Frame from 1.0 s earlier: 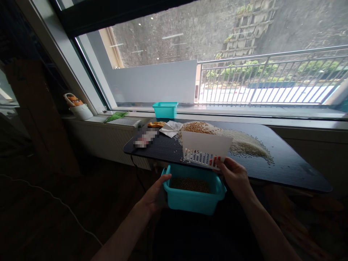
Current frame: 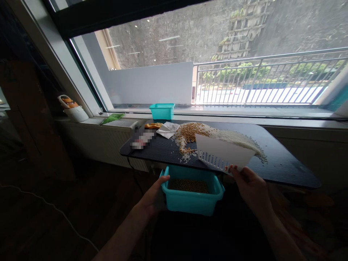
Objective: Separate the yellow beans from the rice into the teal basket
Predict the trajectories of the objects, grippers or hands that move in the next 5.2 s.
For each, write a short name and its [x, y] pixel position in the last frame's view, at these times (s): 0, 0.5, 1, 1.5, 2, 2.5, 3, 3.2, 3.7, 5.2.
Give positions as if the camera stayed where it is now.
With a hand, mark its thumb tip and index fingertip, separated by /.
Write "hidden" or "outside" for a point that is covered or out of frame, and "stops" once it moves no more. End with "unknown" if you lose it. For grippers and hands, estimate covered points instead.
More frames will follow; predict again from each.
white slotted plastic scraper: [223, 154] [228, 143] [208, 143] [202, 146] [201, 149] [218, 151] [217, 150] [217, 152] [217, 152] [216, 155]
teal basket with yellow beans: [191, 191] [193, 192] [193, 192] [193, 192] [194, 192] [197, 194] stops
right hand: [231, 167]/[231, 170] [231, 158]/[230, 159] [214, 153]/[214, 154] [211, 155]/[210, 157] [211, 158]/[211, 159] [225, 163]/[225, 163] stops

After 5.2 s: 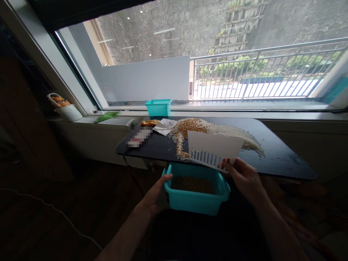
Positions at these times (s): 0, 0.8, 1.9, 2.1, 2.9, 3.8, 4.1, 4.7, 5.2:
white slotted plastic scraper: [214, 150] [209, 151] [224, 148] [220, 141] [212, 144] [213, 145] [216, 151] [215, 148] [195, 148]
teal basket with yellow beans: [196, 190] [195, 190] [195, 189] [194, 189] [195, 190] [194, 189] [193, 189] [193, 189] [186, 186]
left hand: [173, 174]/[181, 175] [173, 174]/[180, 175] [172, 174]/[180, 175] [172, 173]/[179, 175] [172, 174]/[180, 175] [171, 173]/[179, 175] [171, 173]/[179, 175] [170, 173]/[178, 175] [164, 172]/[173, 172]
right hand: [223, 160]/[221, 158] [220, 162]/[219, 162] [226, 161]/[227, 161] [225, 156]/[225, 157] [220, 154]/[219, 154] [221, 155]/[220, 155] [225, 162]/[223, 160] [224, 160]/[223, 158] [205, 157]/[204, 156]

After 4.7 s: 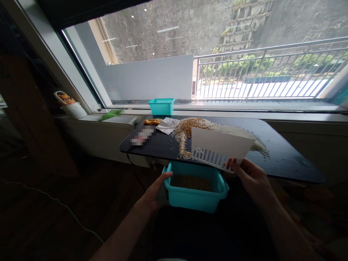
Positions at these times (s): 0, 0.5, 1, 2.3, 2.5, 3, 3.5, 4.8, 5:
white slotted plastic scraper: [219, 148] [198, 147] [209, 151] [217, 153] [211, 141] [182, 138] [207, 142] [210, 145] [213, 145]
teal basket with yellow beans: [195, 188] [189, 186] [191, 186] [195, 188] [194, 188] [183, 184] [193, 186] [196, 189] [196, 188]
left hand: [173, 172]/[181, 174] [167, 170]/[176, 171] [170, 171]/[178, 173] [173, 171]/[181, 174] [172, 171]/[180, 174] [163, 171]/[171, 172] [172, 172]/[179, 173] stops
right hand: [228, 161]/[226, 158] [208, 157]/[207, 156] [217, 163]/[216, 162] [228, 163]/[226, 162] [217, 155]/[216, 154] [188, 147]/[188, 149] [214, 153]/[212, 153] [219, 153]/[218, 152] [223, 155]/[221, 154]

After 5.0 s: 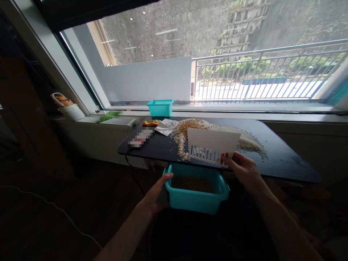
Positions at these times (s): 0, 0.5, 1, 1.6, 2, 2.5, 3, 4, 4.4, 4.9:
white slotted plastic scraper: [212, 146] [211, 146] [209, 149] [210, 149] [222, 144] [207, 154] [209, 156] [210, 149] [235, 145] [215, 145]
right hand: [222, 156]/[220, 156] [220, 156]/[220, 155] [220, 157]/[219, 157] [219, 159]/[218, 158] [218, 161]/[218, 160] [208, 169]/[209, 169] [211, 170]/[212, 172] [213, 162]/[215, 167] [234, 156]/[236, 163] [219, 157]/[221, 162]

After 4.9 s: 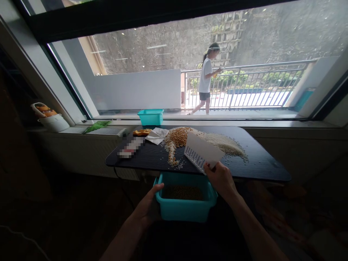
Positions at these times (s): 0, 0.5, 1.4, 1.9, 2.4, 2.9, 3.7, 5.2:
white slotted plastic scraper: [202, 152] [200, 152] [228, 147] [211, 148] [198, 152] [192, 153] stops
right hand: [206, 164]/[208, 168] [205, 163]/[208, 168] [230, 161]/[231, 164] [221, 156]/[221, 159] [203, 159]/[203, 160] [200, 160]/[200, 161] stops

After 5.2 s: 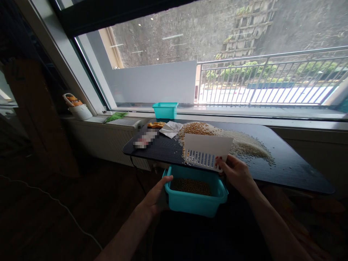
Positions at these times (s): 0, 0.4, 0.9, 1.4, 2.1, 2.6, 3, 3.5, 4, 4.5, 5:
white slotted plastic scraper: [207, 151] [207, 151] [204, 151] [200, 151] [217, 154] [206, 154] [218, 148] [213, 146] [213, 148] [212, 149] [213, 152]
right hand: [216, 159]/[215, 158] [215, 158]/[215, 158] [213, 158]/[212, 158] [209, 159]/[208, 158] [220, 165]/[221, 168] [213, 164]/[214, 166] [223, 157]/[223, 160] [219, 154]/[218, 157] [219, 156]/[218, 156] [219, 157]/[217, 157] [221, 160]/[220, 160]

